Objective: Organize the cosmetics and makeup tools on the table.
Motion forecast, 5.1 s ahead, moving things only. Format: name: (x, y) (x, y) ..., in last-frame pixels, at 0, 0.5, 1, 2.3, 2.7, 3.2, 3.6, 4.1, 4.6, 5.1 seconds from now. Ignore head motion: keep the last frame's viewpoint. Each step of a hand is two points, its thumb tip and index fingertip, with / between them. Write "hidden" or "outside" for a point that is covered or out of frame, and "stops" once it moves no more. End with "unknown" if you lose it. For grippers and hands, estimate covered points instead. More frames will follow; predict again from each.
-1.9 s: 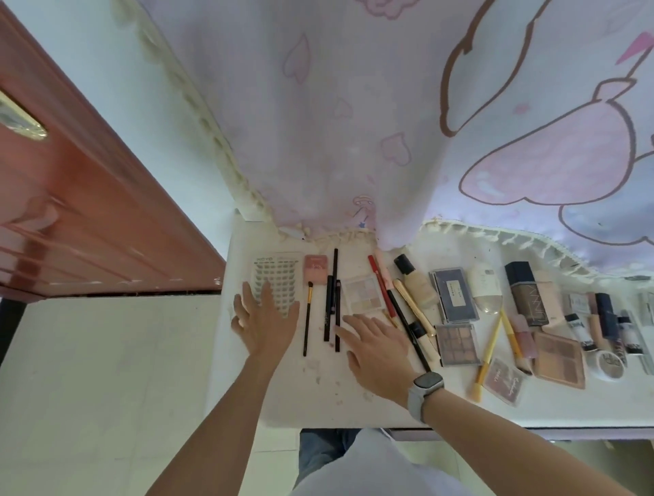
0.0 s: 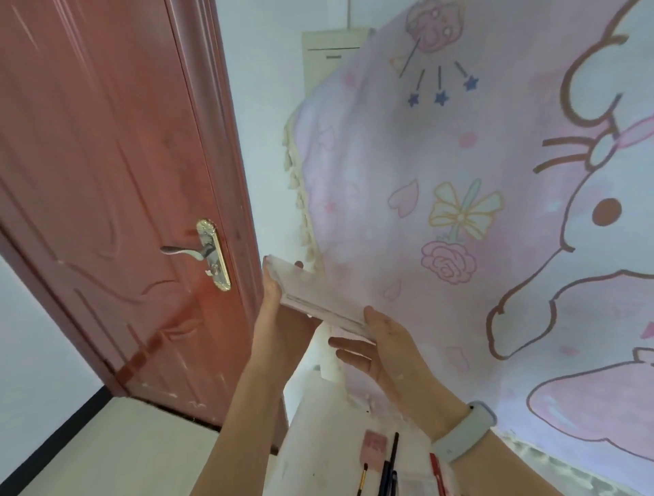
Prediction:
clear false eyelash case: (319, 300) (266, 324) (278, 459) (327, 432) stops
small pink blush case: (374, 449) (374, 449) (374, 449) (374, 449) (374, 449) (374, 446) outside outside outside (301, 470)
right hand: (362, 310)/(347, 314) (283, 325)/(274, 310) (274, 471)/(264, 464) (362, 390)/(344, 377) (369, 411)/(359, 404) (378, 460)/(382, 440) outside/(336, 476) outside (345, 494)/outside (327, 485)/(325, 478)

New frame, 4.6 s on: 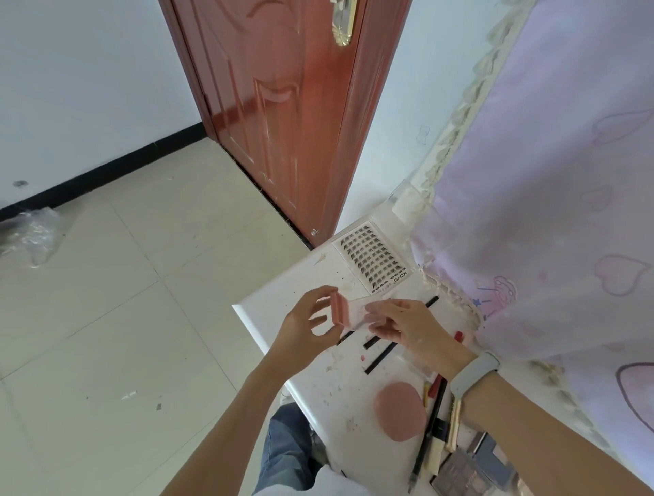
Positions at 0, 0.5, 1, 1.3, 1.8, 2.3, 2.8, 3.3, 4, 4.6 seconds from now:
small pink blush case: (342, 310) (335, 269) stops
thin black and gold brush: (345, 336) (345, 336) (345, 336) (345, 336) (346, 333) (312, 347) (292, 309) (310, 299) (317, 301) (317, 301)
black eyeliner pen: (374, 341) (374, 341) (374, 341) (374, 341) (374, 341) (374, 341) (374, 341) (374, 341) (387, 327) (405, 314)
left hand: (341, 325)/(339, 289) (320, 285)/(317, 253) (317, 278)/(312, 242) (314, 339)/(308, 308) (302, 331)/(307, 317) (301, 347)/(304, 347) (264, 346)/(276, 337) (319, 320)/(324, 332) (331, 336)/(312, 304) (369, 337)/(371, 319)
right hand: (367, 309)/(364, 310) (352, 292)/(353, 287) (359, 282)/(359, 281) (369, 351)/(353, 334) (358, 330)/(349, 328) (319, 339)/(320, 341) (380, 340)/(372, 323) (393, 332)/(386, 319) (392, 337)/(379, 340) (424, 303)/(423, 294)

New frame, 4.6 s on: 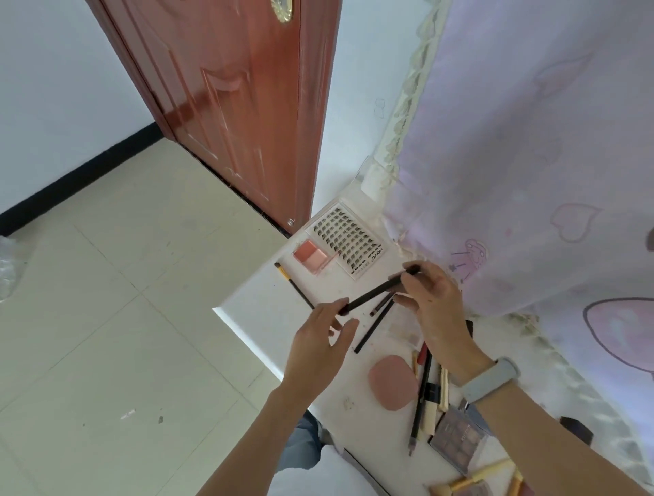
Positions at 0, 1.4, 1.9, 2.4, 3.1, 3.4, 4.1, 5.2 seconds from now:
black eyeliner pen: (379, 290) (358, 382) (345, 373) stops
black pen cap: hidden (326, 411) (336, 360) (335, 353) (345, 368) stops
black makeup pencil with pink band: (383, 303) (383, 303) (383, 303) (387, 293) (386, 363) (383, 378) (378, 397) (354, 353)
left hand: (353, 317)/(353, 300) (325, 415)/(333, 403) (334, 360)/(331, 358) (336, 352)/(330, 344) (378, 389)/(371, 369) (360, 397)/(363, 388) (366, 412)/(367, 407) (348, 378)/(352, 379)
right hand: (401, 277)/(400, 267) (363, 334)/(352, 330) (368, 309)/(356, 304) (390, 288)/(383, 288) (388, 364)/(379, 358) (396, 360)/(394, 361) (387, 385)/(371, 387) (381, 329)/(372, 323)

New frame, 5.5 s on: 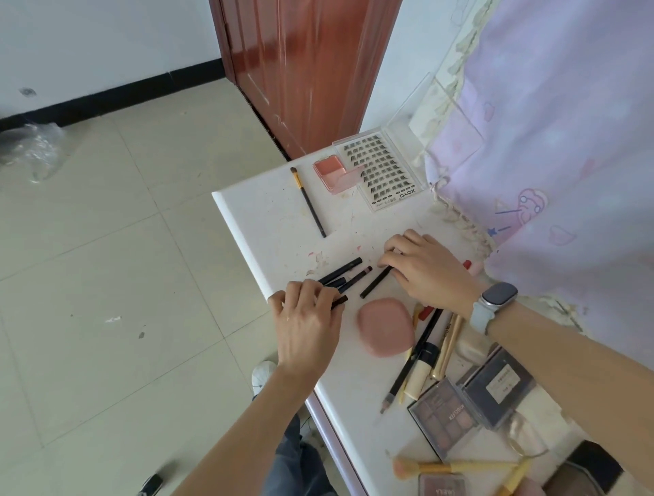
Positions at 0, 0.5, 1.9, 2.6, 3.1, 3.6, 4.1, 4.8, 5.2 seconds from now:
slim black makeup pencil: (380, 278) (396, 241) (332, 329) (350, 333) (357, 287) (357, 296) (359, 290) stops
slim black pencil cap: hidden hidden (382, 300) (425, 266) (425, 278) (416, 288) (345, 313) stops
small clear eyeshadow palette: (424, 273) (424, 273) (424, 273) (424, 273) (424, 273) (424, 273) (424, 273) (419, 267) (397, 281)
left hand: (335, 300)/(330, 296) (332, 292)/(319, 279) (341, 336)/(327, 317) (320, 318)/(344, 318) (332, 309)/(346, 305) (322, 321)/(331, 318) (322, 330)/(305, 292) (332, 328)/(309, 282) (355, 283)/(357, 274)
right hand: (395, 273)/(384, 266) (399, 241)/(402, 238) (390, 296)/(384, 294) (437, 274)/(433, 264) (440, 285)/(435, 275) (432, 292)/(427, 283) (357, 304)/(345, 305) (406, 279)/(421, 233) (376, 317)/(406, 228)

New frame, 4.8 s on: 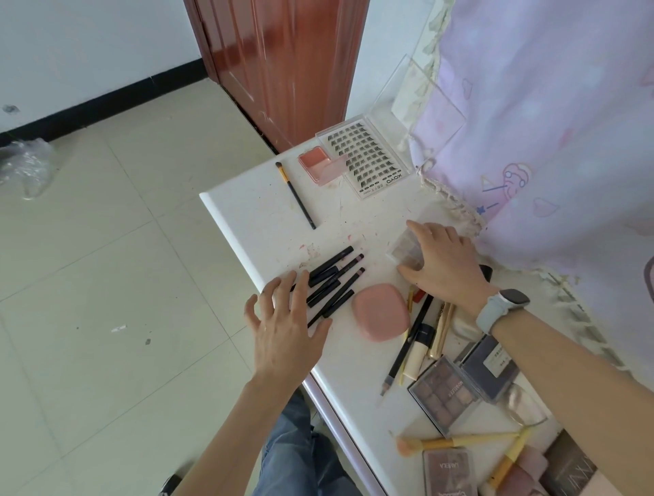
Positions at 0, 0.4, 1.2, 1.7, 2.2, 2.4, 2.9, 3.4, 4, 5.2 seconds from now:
small clear eyeshadow palette: (409, 251) (380, 264) (348, 291) (364, 302) (407, 219) (425, 213) (431, 204) stops
rounded pink cushion compact: (380, 312) (380, 312) (380, 312) (380, 312) (380, 312) (380, 312) (380, 312) (376, 312) (378, 298) (390, 237)
left hand: (328, 318)/(303, 274) (343, 270)/(347, 262) (339, 266)/(365, 287) (352, 276)/(372, 287) (405, 209)/(396, 214) (418, 200)/(415, 209) (376, 221)/(379, 212) (342, 291)/(352, 283) (394, 294)/(380, 267) (384, 247)/(387, 210)
right hand: (398, 263)/(410, 217) (367, 302)/(389, 213) (365, 308)/(348, 286) (398, 290)/(393, 285) (473, 177)/(467, 174) (480, 173)/(471, 166) (425, 250)/(418, 235) (386, 339)/(375, 283) (384, 322)/(385, 249) (429, 221)/(422, 214)

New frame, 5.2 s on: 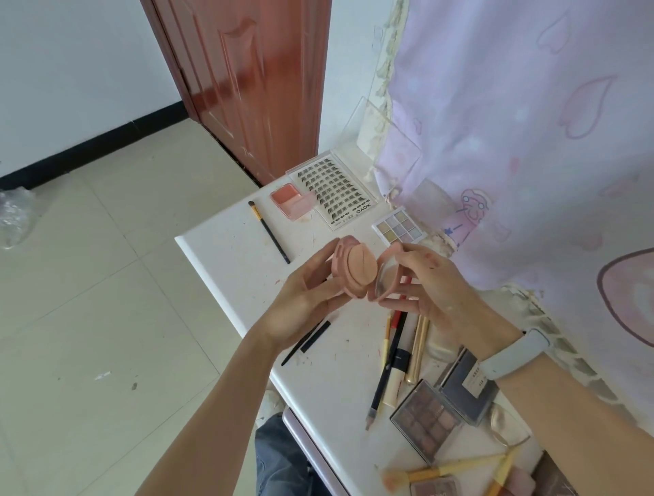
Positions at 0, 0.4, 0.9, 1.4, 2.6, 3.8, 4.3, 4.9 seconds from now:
rounded pink cushion compact: (358, 268) (351, 251) stops
red eyeliner pen: (394, 319) (394, 319) (394, 319) (394, 319) (431, 291) (410, 396) (364, 367) (351, 359)
left hand: (352, 279)/(353, 242) (344, 230)/(331, 228) (338, 246)/(331, 220) (347, 275)/(353, 258) (359, 368)/(369, 345) (375, 382)/(369, 335) (291, 356)/(273, 322) (292, 339)/(295, 322)
right hand: (392, 251)/(385, 244) (387, 251)/(381, 236) (381, 272)/(381, 245) (387, 273)/(387, 263) (428, 259)/(439, 239) (410, 348)/(405, 345) (360, 378)/(357, 368) (332, 369)/(337, 358)

